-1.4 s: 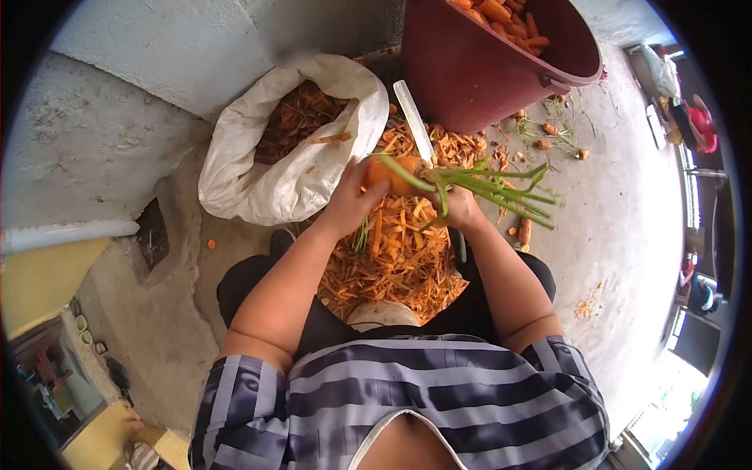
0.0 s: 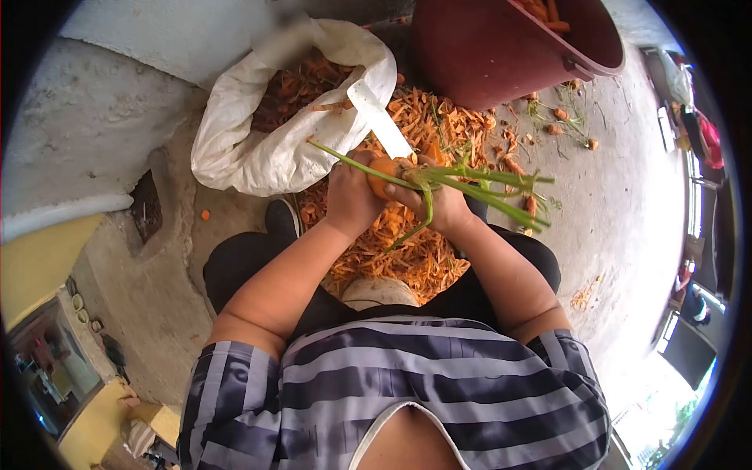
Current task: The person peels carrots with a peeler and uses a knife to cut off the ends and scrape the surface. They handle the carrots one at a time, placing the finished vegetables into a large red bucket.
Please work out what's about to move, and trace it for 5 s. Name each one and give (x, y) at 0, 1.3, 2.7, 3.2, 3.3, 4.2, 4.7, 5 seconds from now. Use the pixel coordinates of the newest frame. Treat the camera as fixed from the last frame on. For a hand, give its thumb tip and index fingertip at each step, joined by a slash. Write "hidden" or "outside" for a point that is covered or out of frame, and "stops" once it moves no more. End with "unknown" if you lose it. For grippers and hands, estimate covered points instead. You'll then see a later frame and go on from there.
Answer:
large black-handled knife: (397, 146) (385, 157) (415, 144) (405, 140) (405, 140) (393, 145) (425, 155) (411, 145)
left hand: (392, 182)/(377, 160) (391, 215)/(391, 184) (392, 205)/(409, 173) (398, 194)/(397, 156) (399, 191)/(394, 152) (399, 192)/(373, 156) (381, 180)/(388, 160) (377, 172)/(390, 158)
right hand: (386, 195)/(400, 177) (388, 196)/(400, 176) (393, 182)/(432, 160) (393, 168)/(424, 167) (395, 161)/(421, 169) (383, 173)/(409, 175) (431, 132)/(426, 176) (417, 145)/(420, 174)

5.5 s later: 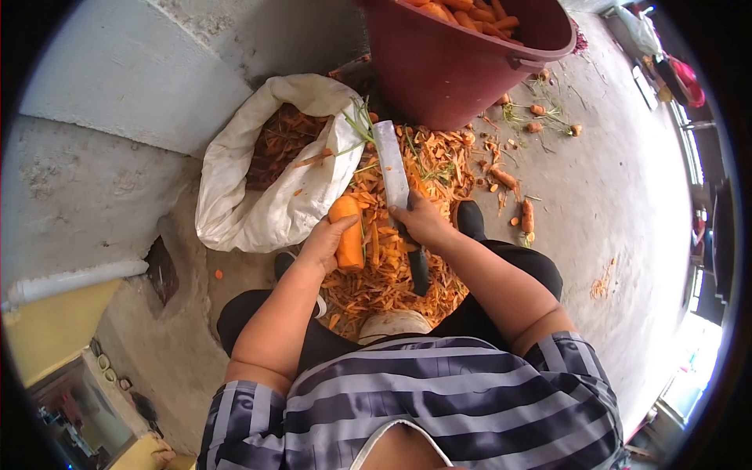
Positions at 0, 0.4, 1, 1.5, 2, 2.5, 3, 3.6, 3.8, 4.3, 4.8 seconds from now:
large black-handled knife: (398, 200) (412, 207) (544, 167) (517, 114) (516, 157) (397, 266) (387, 241) (398, 218) stops
thick peeled carrot: (347, 233) (411, 8) hidden hidden hidden hidden hidden hidden hidden hidden hidden
stubby carrot with short green stems: (503, 100) (503, 100) (503, 100) (495, 112) (480, 132) (308, 220) (244, 217) (254, 207) (263, 205) (272, 207) (283, 196)
left hand: (356, 214)/(356, 212) (364, 22)/outside (336, 244)/(327, 227) (345, 218)/(336, 202) (361, 227)/(351, 210) (318, 220)/(299, 203) (243, 216)/(233, 202) (263, 201)/(248, 190) (273, 202)/(257, 187) (285, 202)/(265, 185) (293, 191)/(278, 176)
right hand: (393, 210)/(398, 203) (408, 212)/(412, 195) (542, 157)/(540, 161) (511, 117)/(515, 114) (540, 170)/(534, 176) (425, 290)/(421, 286) (398, 244)/(410, 235) (388, 231)/(387, 221) (372, 200)/(372, 186) (457, 162)/(464, 161) (454, 168)/(459, 167)

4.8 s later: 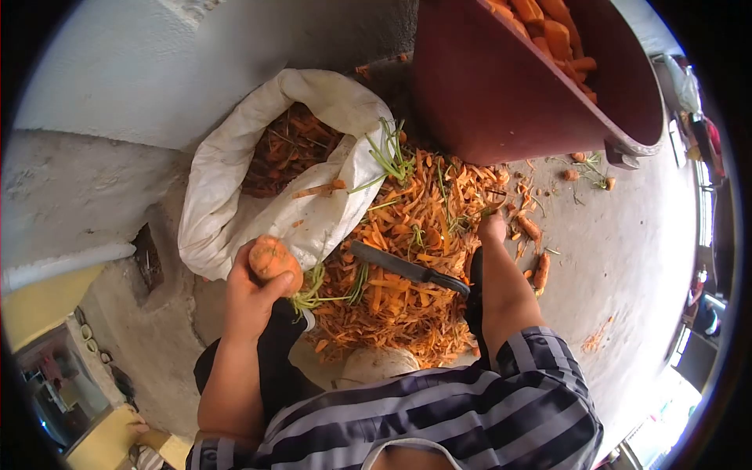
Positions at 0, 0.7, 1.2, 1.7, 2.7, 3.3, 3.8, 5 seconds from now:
stubby carrot with short green stems: (275, 264) (322, 276) (361, 296) (371, 293) (378, 316) (380, 333) stops
orange Y-shaped peeler: (493, 208) (422, 319) (393, 292) (434, 290) (393, 340) (431, 310) (486, 259) (443, 317)
left hand: (288, 274)/(270, 240) (292, 294)/(315, 270) (346, 292)/(359, 294) (344, 278)/(371, 289) (364, 305)/(394, 310) (368, 314)/(392, 318) (368, 322)/(395, 322) (369, 315)/(394, 316)
right hand: (481, 216)/(488, 214) (442, 334)/(446, 307) (424, 287)/(419, 269) (459, 257)/(459, 259) (398, 299)/(408, 298) (448, 267)/(460, 274) (506, 224)/(505, 231) (467, 274)/(475, 271)

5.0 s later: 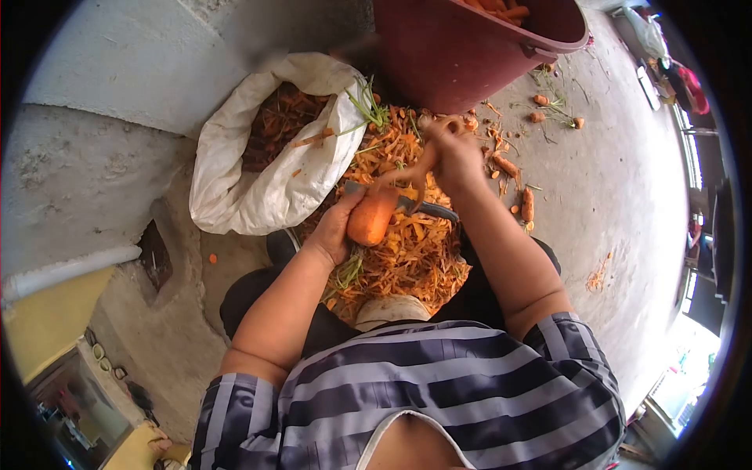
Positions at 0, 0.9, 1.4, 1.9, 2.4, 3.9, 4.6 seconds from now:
stubby carrot with short green stems: (372, 215) (373, 218) (379, 214) (380, 226) (383, 225) (390, 226) (379, 207)
orange Y-shaped peeler: (418, 168) (408, 185) (405, 192) (393, 207) (397, 204) (436, 147) (451, 156)
left hand: (362, 185)/(384, 193) (365, 184)/(388, 194) (369, 183)/(390, 196) (372, 190)/(392, 197) (374, 191)/(395, 200) (378, 193)/(399, 204) (370, 181)/(393, 190)
right hand: (424, 123)/(433, 129) (407, 137)/(413, 145) (400, 149)/(411, 156) (379, 174)/(386, 169) (384, 166)/(395, 169) (440, 116)/(445, 120) (475, 113)/(472, 124)

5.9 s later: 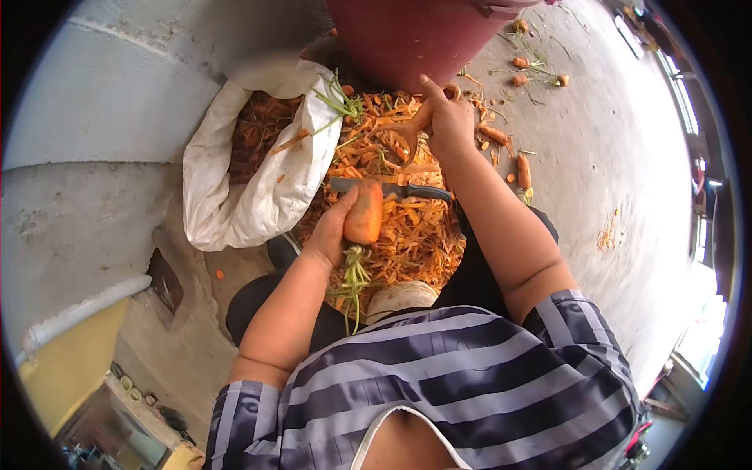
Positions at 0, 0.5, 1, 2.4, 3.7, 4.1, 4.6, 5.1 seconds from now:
large black-handled knife: (391, 189) (391, 189) (391, 189) (391, 189) (390, 190) (394, 195) (390, 163) (376, 163)
stubby carrot with short green stems: (364, 211) (373, 218) (377, 222) (365, 214) (330, 195) (328, 196) (349, 213) (354, 202)
orange Y-shaped peeler: (415, 126) (420, 119) (414, 122) (409, 126) (370, 91) stops
left hand: (347, 183)/(375, 191) (362, 190)/(384, 201) (363, 194)/(387, 206) (353, 188)/(379, 196) (347, 205)/(334, 174) (349, 213)/(336, 182) (361, 221)/(346, 194) (368, 207)/(349, 182)
right hand: (422, 80)/(427, 91) (428, 77)/(433, 87) (416, 85)/(426, 95) (415, 79)/(422, 90) (403, 188)/(411, 179) (408, 203)/(404, 191) (392, 177)/(390, 170) (363, 221)/(378, 167)

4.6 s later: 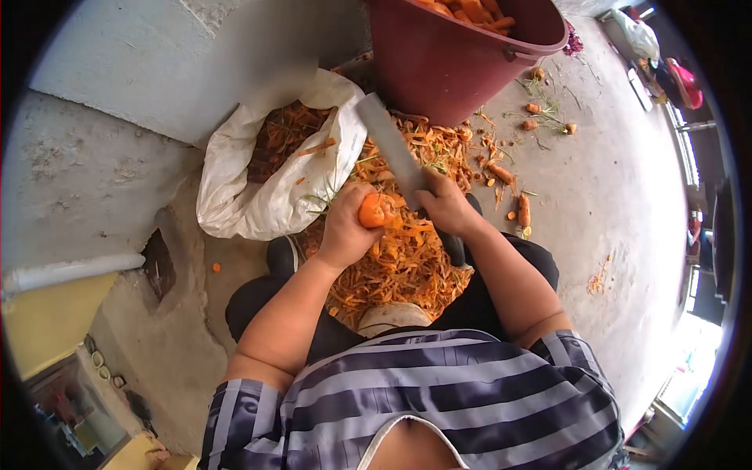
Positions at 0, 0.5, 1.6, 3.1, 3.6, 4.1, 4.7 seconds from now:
large black-handled knife: (409, 179) (397, 174) (390, 178) (391, 177) (403, 156) (382, 182) (379, 189)
stubby carrot with short green stems: (374, 210) (378, 201) (379, 194) (377, 190) (368, 184) (370, 194) (373, 191)
left hand: (382, 220)/(375, 191) (389, 209)/(378, 183) (381, 200)/(371, 177) (384, 201)/(377, 183) (361, 165)/(372, 170) (362, 167)/(382, 176) (364, 171)/(383, 179)
right hand: (414, 186)/(412, 181) (387, 217)/(402, 177) (377, 204)/(403, 192) (379, 192)/(407, 182) (398, 165)/(413, 167) (381, 204)/(406, 182) (377, 208)/(403, 192)

